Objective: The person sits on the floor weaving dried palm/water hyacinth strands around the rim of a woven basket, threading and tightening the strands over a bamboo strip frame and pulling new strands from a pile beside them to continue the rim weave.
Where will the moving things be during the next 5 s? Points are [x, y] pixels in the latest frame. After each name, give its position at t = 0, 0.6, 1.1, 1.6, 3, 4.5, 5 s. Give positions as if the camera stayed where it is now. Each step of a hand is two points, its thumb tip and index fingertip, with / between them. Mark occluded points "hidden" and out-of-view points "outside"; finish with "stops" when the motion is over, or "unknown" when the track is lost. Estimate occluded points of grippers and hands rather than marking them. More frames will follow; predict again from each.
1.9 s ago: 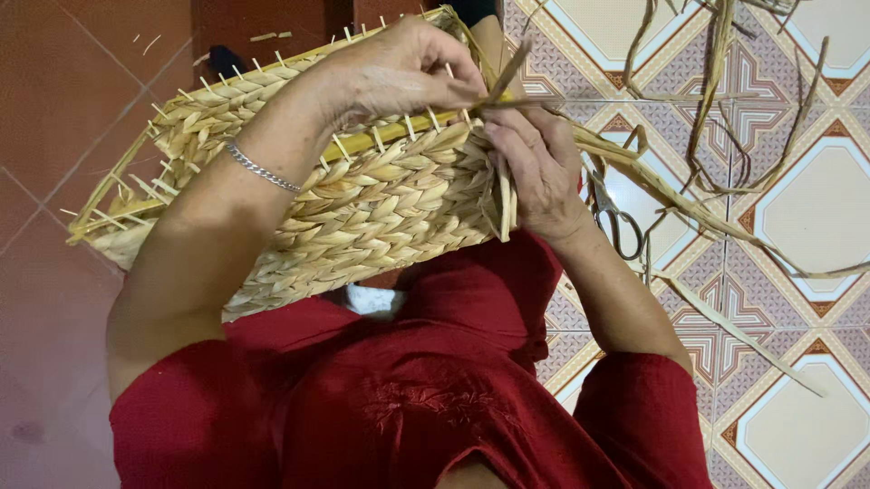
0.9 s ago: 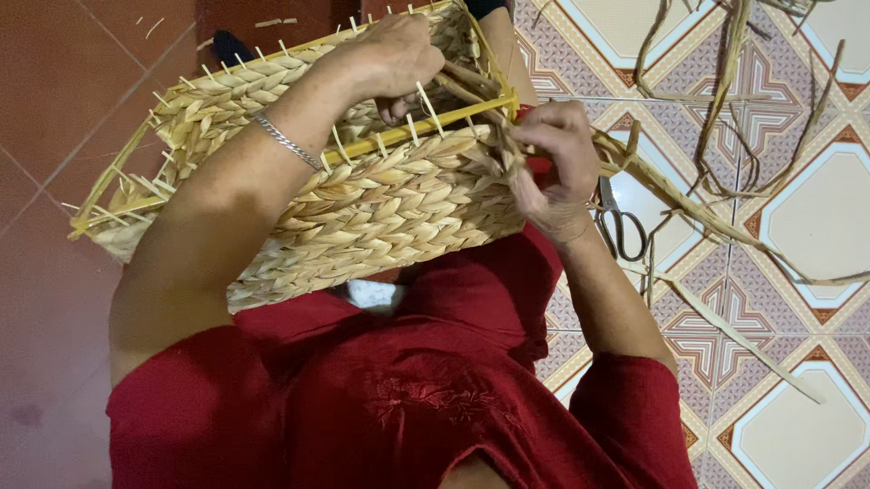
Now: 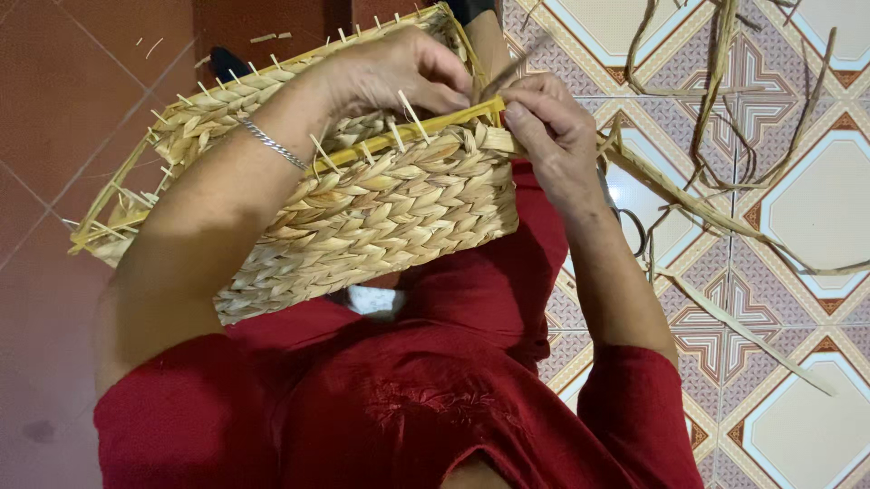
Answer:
woven rectangular basket: [324, 187] [327, 187] [323, 188] [324, 187] [310, 165] [269, 137] [275, 137]
short dried hyacinth strands: [498, 82] [447, 101] [588, 90] [594, 83] hidden [249, 212] [249, 212]
long dried hyacinth strands: [666, 187] [666, 187] [666, 187] [666, 187] [573, 127] [259, 112] [264, 113]
left hand: [466, 108]/[472, 102] [485, 104]/[468, 103] [449, 123]/[457, 91] [447, 132]/[446, 106] [494, 68]/[464, 92] [100, 120]/[118, 128] [125, 137]/[118, 121]
right hand: [511, 111]/[498, 97] [507, 109]/[503, 95] [669, 64]/[656, 66] outside/[719, 5] [521, 19]/[514, 37] [314, 102]/[339, 90] [329, 93]/[351, 85]

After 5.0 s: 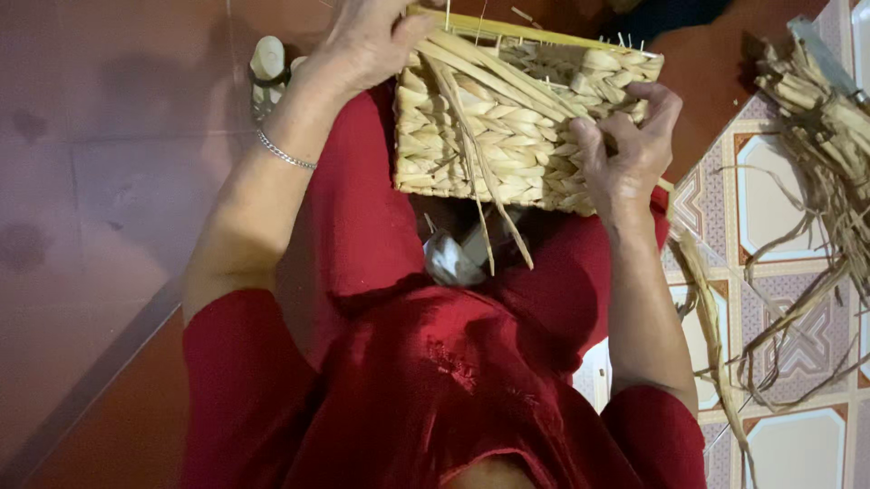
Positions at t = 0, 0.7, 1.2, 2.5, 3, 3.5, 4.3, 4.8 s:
woven rectangular basket: [517, 120] [516, 111] [507, 120] [523, 116] [521, 130] [523, 142] [527, 133] [530, 137]
short dried hyacinth strands: [476, 163] [476, 163] [476, 163] [487, 149] [520, 144] [581, 154] [484, 114] [481, 131]
long dried hyacinth strands: [557, 109] [520, 72] [555, 9] [561, 135] stops
left hand: [428, 23]/[432, 8] [427, 42]/[456, 18] [448, 80]/[457, 51] [465, 46]/[466, 21] [462, 68]/[458, 61] [487, 104]/[473, 99] [484, 45]/[479, 88] [457, 115]/[483, 108]
right hand: [579, 127]/[600, 136] [510, 85]/[524, 69] [501, 24]/[510, 17] [481, 143]/[505, 134] [563, 170]/[555, 157] [578, 142]/[577, 129] [475, 155]/[475, 132] [458, 158]/[477, 124]

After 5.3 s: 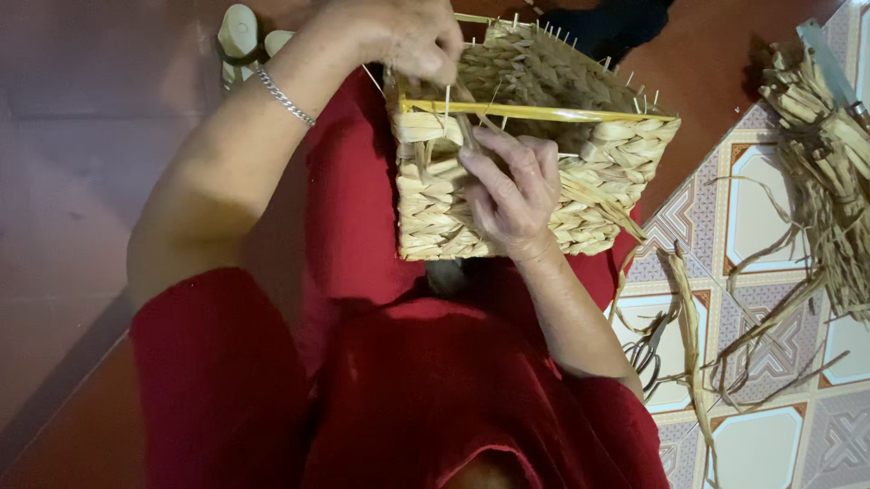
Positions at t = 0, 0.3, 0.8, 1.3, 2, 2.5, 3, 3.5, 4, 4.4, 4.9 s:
woven rectangular basket: [530, 143] [527, 139] [522, 141] [523, 148] [510, 155] [514, 158] [512, 154] [519, 145] [516, 145] [518, 145] [518, 139]
short dried hyacinth strands: [462, 115] [444, 68] [461, 96] [517, 97] hidden hidden hidden [549, 96] [544, 112] [521, 144] [526, 130]
left hand: [440, 75]/[442, 67] [444, 60]/[427, 56] [485, 91]/[453, 90] [492, 102]/[472, 90] [517, 122]/[511, 132] [505, 108]/[504, 118] [521, 96]/[514, 70] [498, 128]/[501, 121] [519, 108]/[553, 84] [512, 49]/[531, 47] [462, 130]/[445, 127]
right hand: [472, 168]/[464, 153] [465, 164]/[454, 144] [458, 176]/[450, 152] [471, 193]/[472, 179] [567, 123]/[570, 120] [583, 121]/[586, 115] [583, 117]/[586, 99] [561, 144]/[569, 140] [525, 149]/[545, 122] [525, 158]/[548, 153] [547, 131]/[564, 133]

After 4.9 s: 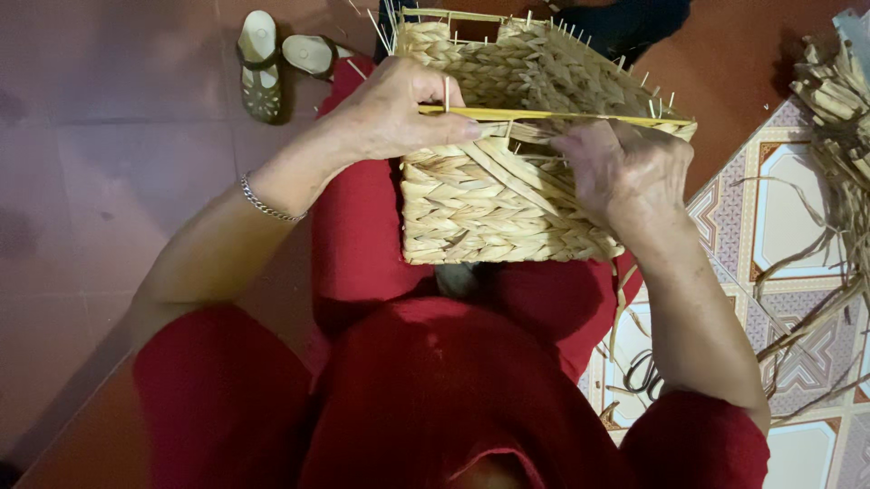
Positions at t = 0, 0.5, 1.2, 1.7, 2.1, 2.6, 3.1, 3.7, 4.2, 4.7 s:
short dried hyacinth strands: [537, 134] [546, 188] [348, 86] [354, 119] [368, 146] stops
long dried hyacinth strands: [523, 183] [523, 183] [525, 153] [593, 129] [603, 124] [598, 117] [583, 123] [455, 45] [479, 75] [443, 51]
left hand: [473, 135]/[456, 131] [455, 155]/[454, 119] [390, 88]/[430, 130] [403, 112]/[420, 151] unknown
right hand: [560, 134]/[578, 137] [574, 198]/[568, 208] [534, 161]/[545, 153] [564, 113]/[590, 118] [565, 114]/[606, 114] [577, 113]/[603, 106] [516, 157]/[535, 124] [500, 157]/[508, 115] [509, 158]/[513, 119] [512, 153]/[510, 116]

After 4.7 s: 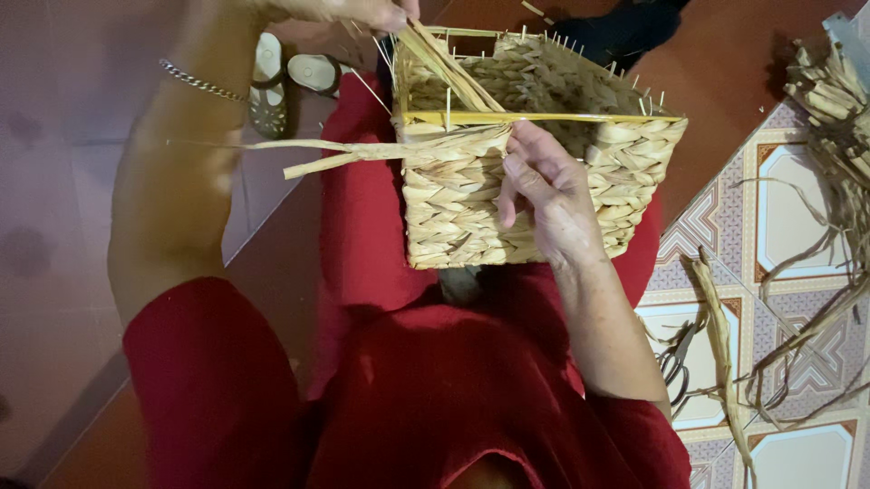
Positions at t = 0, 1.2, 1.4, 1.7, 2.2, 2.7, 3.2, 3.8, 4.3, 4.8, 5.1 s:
long dried hyacinth strands: [442, 65] [451, 58] [458, 81] [497, 89] [483, 87] [481, 88] [475, 92] [467, 91] [450, 103] [455, 151] [458, 181]
left hand: [401, 30]/[412, 28] [404, 39]/[404, 34] [428, 66]/[419, 52] [471, 92]/[464, 86] [469, 118]/[464, 119] [466, 117]/[465, 115] [444, 147]/[448, 138] [433, 128]/[433, 111] [430, 101]/[431, 104] [466, 157]/[465, 166] [433, 234]/[435, 223]

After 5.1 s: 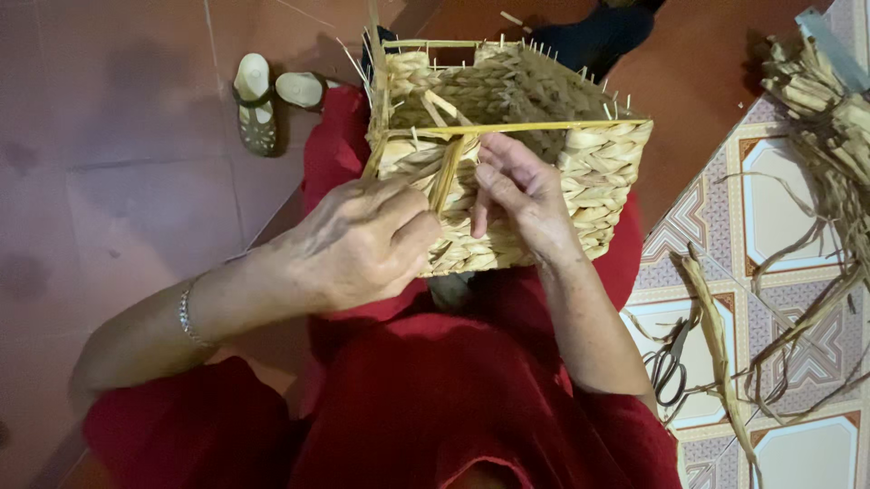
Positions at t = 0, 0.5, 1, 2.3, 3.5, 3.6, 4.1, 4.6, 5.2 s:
short dried hyacinth strands: [356, 169] [356, 169] [356, 169] [356, 169] [413, 172] [407, 180] [387, 165] [367, 152] [368, 163]
long dried hyacinth strands: [438, 187] [393, 147] [339, 256] [391, 228] [404, 156] [396, 157] [396, 157] [387, 140] [352, 156]
left hand: [417, 240]/[417, 229] [378, 137]/[402, 141] [363, 300]/[325, 276] [380, 123]/[379, 127] [387, 187]/[394, 173] [390, 191]/[393, 176] [397, 209]/[393, 194] [386, 168]/[393, 143] [296, 166]/[283, 144]
right hand: [482, 169]/[474, 138] [484, 157]/[474, 127] [483, 152]/[476, 123] [486, 154]/[481, 124] [493, 153]/[490, 121] [496, 157]/[498, 123] [474, 124]/[473, 114] [471, 140]/[466, 115] [450, 144]/[447, 129]

